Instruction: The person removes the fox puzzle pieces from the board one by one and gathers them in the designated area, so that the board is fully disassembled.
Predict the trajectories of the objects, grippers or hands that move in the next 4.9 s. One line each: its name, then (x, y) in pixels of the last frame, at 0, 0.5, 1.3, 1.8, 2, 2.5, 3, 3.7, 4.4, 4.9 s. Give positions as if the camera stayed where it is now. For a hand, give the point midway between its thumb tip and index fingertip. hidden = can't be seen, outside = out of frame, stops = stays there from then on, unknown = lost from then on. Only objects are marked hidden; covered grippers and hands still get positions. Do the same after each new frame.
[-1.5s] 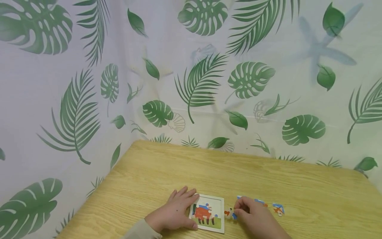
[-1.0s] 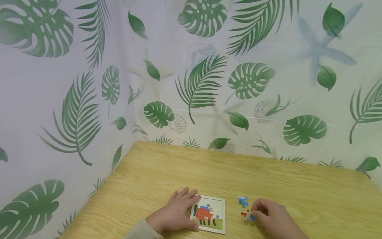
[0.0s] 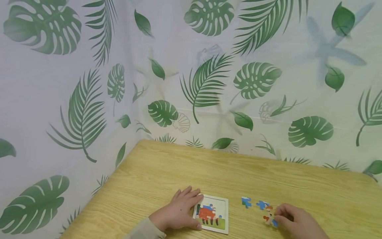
cream, red and blue puzzle piece: (270, 220) (277, 223) (287, 225) (287, 225) (285, 224) (286, 226) stops
right hand: (272, 208) (278, 210) (287, 212) (286, 211) (285, 211) (283, 213) (284, 213) (284, 214) (284, 211) (282, 209)

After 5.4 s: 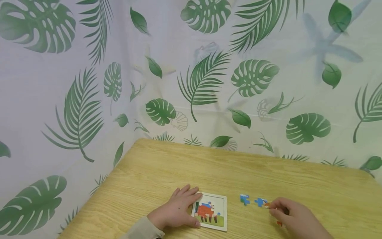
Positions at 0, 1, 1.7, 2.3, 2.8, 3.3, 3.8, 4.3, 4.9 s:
right hand: (267, 203) (236, 198) (217, 196) (212, 197) stops

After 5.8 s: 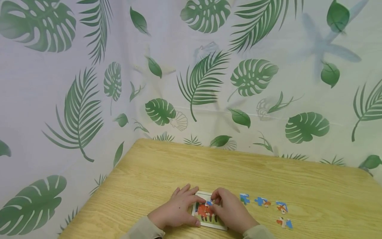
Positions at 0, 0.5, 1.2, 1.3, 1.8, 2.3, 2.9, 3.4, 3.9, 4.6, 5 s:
red and blue puzzle piece: (209, 207) (213, 204) (248, 207) (254, 210) (264, 217) stops
right hand: (214, 196) (219, 190) (250, 194) (256, 196) (263, 201) (263, 202) (263, 203) (258, 198) (242, 195) (218, 195) (209, 197)

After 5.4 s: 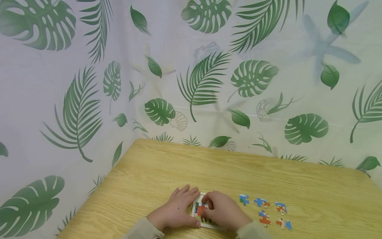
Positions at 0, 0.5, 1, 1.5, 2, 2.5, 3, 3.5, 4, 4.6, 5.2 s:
dark green and red puzzle piece: (199, 208) (200, 208) (200, 208) (207, 202) (231, 205) (242, 209) (245, 213) stops
right hand: (205, 200) (205, 202) (207, 199) (215, 194) (236, 196) (246, 199) (248, 202) (248, 202) (248, 203) (248, 203) (242, 202)

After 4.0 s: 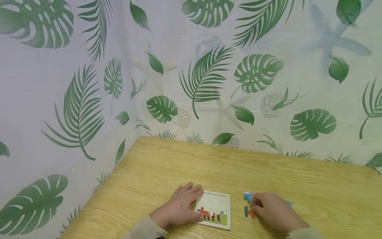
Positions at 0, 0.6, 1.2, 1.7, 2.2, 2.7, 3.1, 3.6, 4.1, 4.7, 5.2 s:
light green puzzle piece: (223, 218) (223, 218) (223, 218) (223, 218) (223, 218) (220, 218) (220, 217) (220, 217) (226, 218) (263, 222) (290, 231)
right hand: (252, 201) (252, 201) (246, 200) (231, 201) (224, 209) (221, 211) (221, 210) (221, 209) (230, 203) (263, 206) (288, 215)

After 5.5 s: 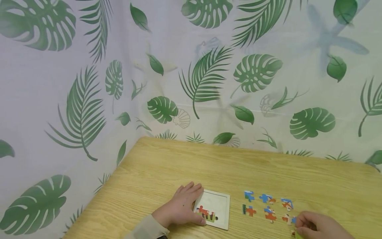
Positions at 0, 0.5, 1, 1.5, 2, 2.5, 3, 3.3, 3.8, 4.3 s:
right hand: (293, 218) (293, 222) (292, 222) (293, 223) (288, 214) (260, 206) (245, 204) (237, 203) (221, 207) (212, 207)

